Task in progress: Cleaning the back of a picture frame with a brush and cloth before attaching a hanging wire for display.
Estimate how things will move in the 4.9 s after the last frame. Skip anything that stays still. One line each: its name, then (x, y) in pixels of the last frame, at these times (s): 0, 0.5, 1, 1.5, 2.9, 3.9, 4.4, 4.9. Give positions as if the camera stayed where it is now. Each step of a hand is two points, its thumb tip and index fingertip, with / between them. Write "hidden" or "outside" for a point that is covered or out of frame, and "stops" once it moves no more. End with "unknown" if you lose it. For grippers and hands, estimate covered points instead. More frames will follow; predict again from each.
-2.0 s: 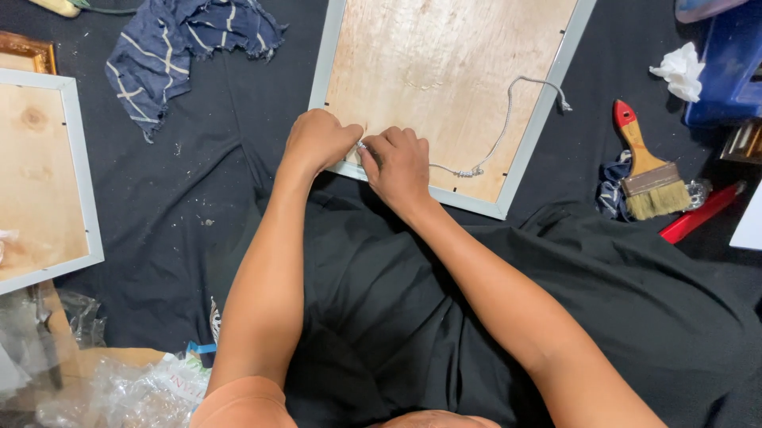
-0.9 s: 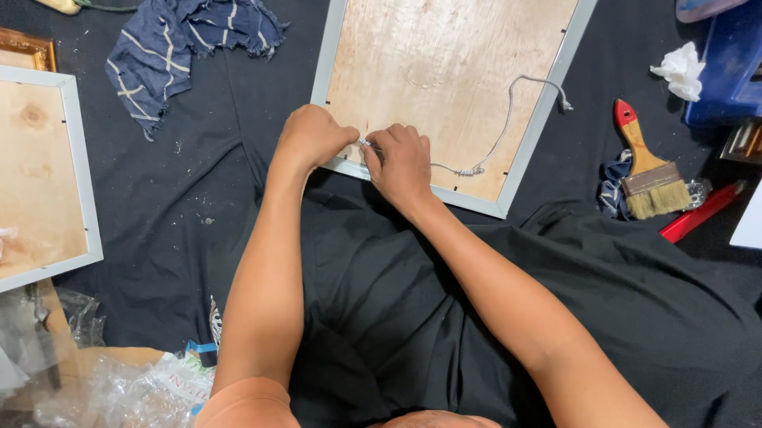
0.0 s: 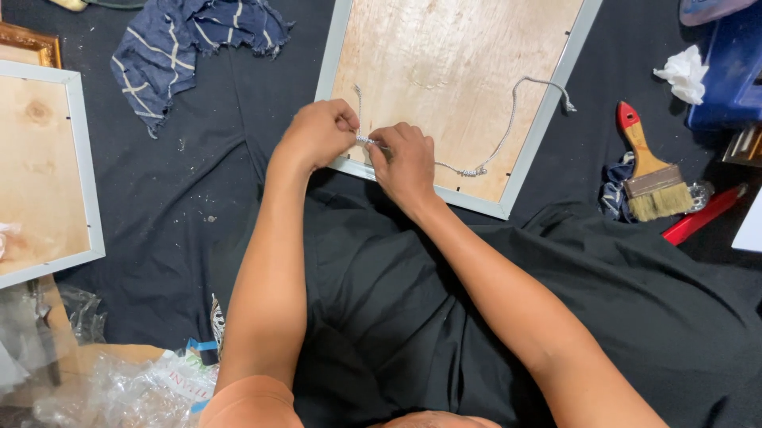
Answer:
left hand: (350, 140)/(349, 130) (348, 140)/(349, 141) (357, 142)/(351, 144) (358, 137)/(346, 142) (359, 141)/(349, 153) (361, 142)/(352, 139) (359, 137)/(341, 150) (353, 98)/(366, 90)

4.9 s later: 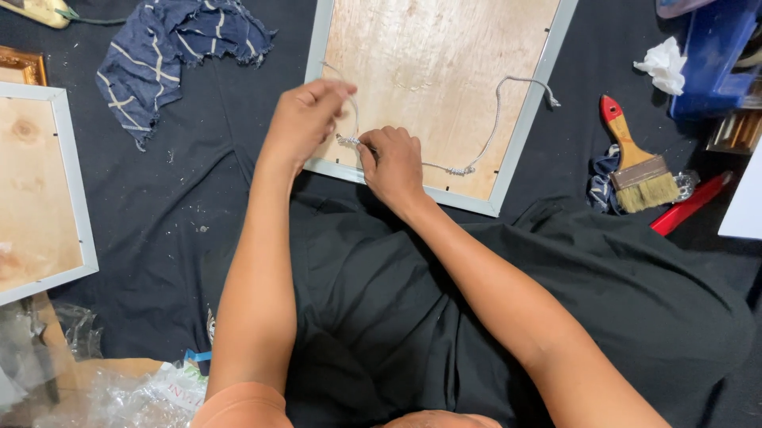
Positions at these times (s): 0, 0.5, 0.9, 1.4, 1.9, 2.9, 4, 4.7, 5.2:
grey hanging cord: (432, 166) (433, 166) (434, 167) (433, 166) (435, 167) (433, 167) (434, 165) (412, 110) (396, 143)
left hand: (338, 104)/(351, 95) (343, 140)/(342, 138) (353, 138)/(344, 154) (344, 137)/(342, 130) (347, 139)/(337, 153) (347, 133)/(350, 132) (343, 130)/(334, 135) (364, 119)/(364, 84) (321, 64)/(255, 13)
right hand: (361, 147)/(361, 146) (357, 145)/(362, 145) (358, 145)/(360, 145) (361, 142)/(362, 144) (360, 145)/(362, 146) (362, 144)/(363, 146) (364, 142)/(366, 145) (410, 112)/(408, 113) (538, 124)/(560, 86)

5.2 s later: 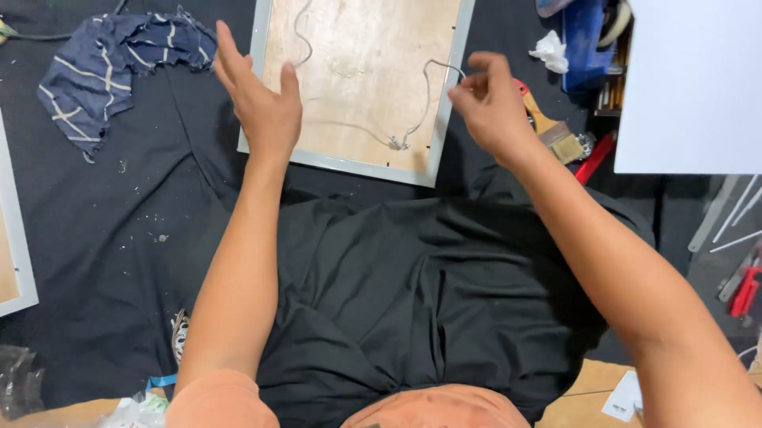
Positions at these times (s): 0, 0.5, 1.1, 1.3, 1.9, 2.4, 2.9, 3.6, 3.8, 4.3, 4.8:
grey hanging cord: (355, 126) (354, 109) (350, 115) (355, 114) (349, 115) (354, 106) (367, 106) stops
left hand: (289, 69)/(240, 27) (390, 135)/(394, 119) (399, 136)/(389, 137) (400, 140)/(397, 138) (394, 127)/(381, 152) (398, 141)/(394, 136) (398, 144)/(397, 138) (396, 140)/(396, 137) (398, 141)/(400, 138) (401, 141)/(398, 141) (401, 142)/(396, 145)
right hand: (455, 92)/(463, 68) (414, 140)/(404, 125) (410, 143)/(409, 138) (409, 142)/(408, 138) (406, 143)/(407, 135) (409, 128)/(409, 135) (409, 128)/(413, 133) (412, 133)/(413, 142) (412, 130)/(414, 133) (410, 129)/(409, 135) (409, 134)/(406, 138)

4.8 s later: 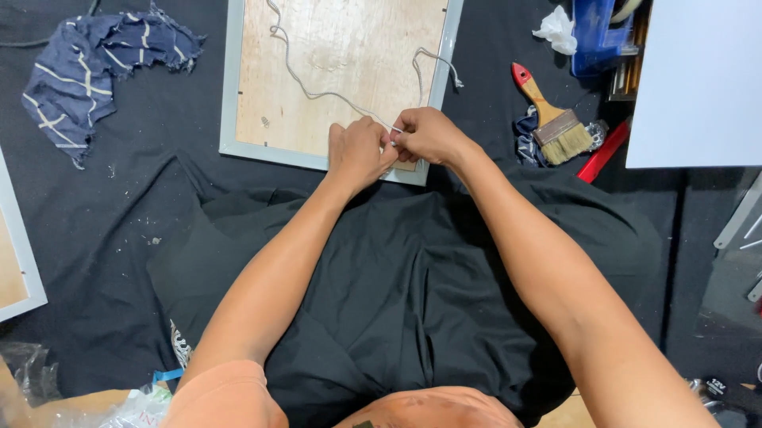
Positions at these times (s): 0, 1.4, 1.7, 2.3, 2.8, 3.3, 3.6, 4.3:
grey hanging cord: (354, 106) (356, 97) (356, 96) (356, 95) (350, 94) (343, 75) stops
left hand: (387, 146)/(383, 149) (380, 142)/(379, 147) (375, 136)/(372, 139) (377, 119)/(380, 125) (266, 59)/(286, 56) (387, 154)/(385, 143) (380, 131)/(378, 131) (382, 145)/(383, 142)
right hand: (398, 136)/(396, 140) (403, 135)/(401, 136) (402, 135)/(401, 136) (402, 134)/(400, 135) (401, 133)/(398, 136) (394, 123)/(391, 123) (399, 146)/(386, 131) (394, 137)/(400, 144)

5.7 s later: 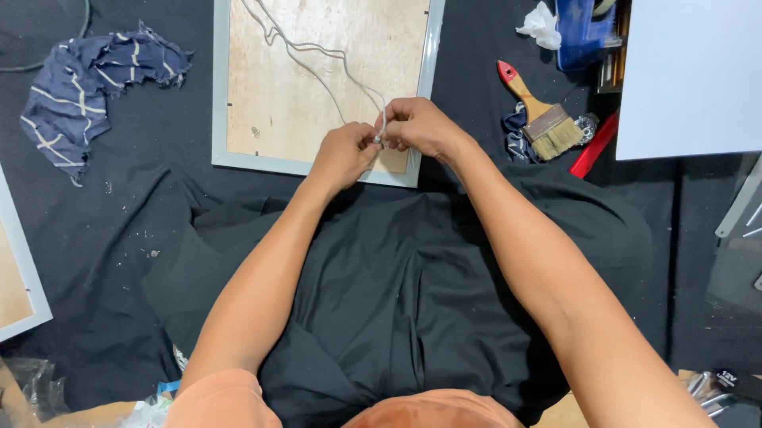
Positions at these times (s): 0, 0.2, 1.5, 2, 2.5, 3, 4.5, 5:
left hand: (375, 149)/(376, 141) (375, 147)/(373, 142) (376, 154)/(371, 154) (325, 133)/(331, 142) (379, 150)/(374, 142) (378, 147)/(373, 149) (306, 86)/(303, 77) (382, 151)/(378, 145)

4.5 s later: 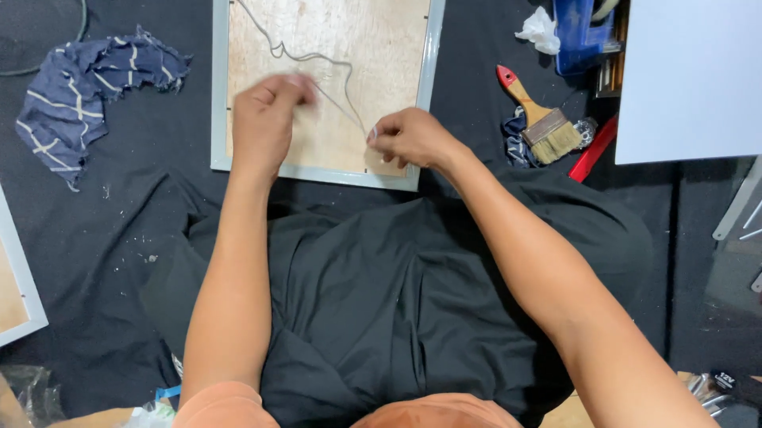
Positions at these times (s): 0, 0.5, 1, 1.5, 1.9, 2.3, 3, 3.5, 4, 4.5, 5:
left hand: (301, 90)/(297, 81) (377, 154)/(372, 149) (367, 151)/(371, 142) (360, 148)/(369, 141) (344, 126)/(354, 114) (243, 81)/(218, 43) (366, 123)/(366, 132) (359, 119)/(360, 124) (368, 160)/(366, 154) (368, 150)/(361, 155) (368, 144)/(361, 152)
right hand: (376, 146)/(376, 148) (382, 130)/(385, 137) (393, 177)/(380, 184) (387, 154)/(392, 159) (392, 145)/(396, 150) (397, 142)/(396, 146) (381, 147)/(365, 135) (376, 185)/(368, 189) (384, 157)/(380, 153) (380, 158)/(378, 155) (380, 152)/(380, 152)

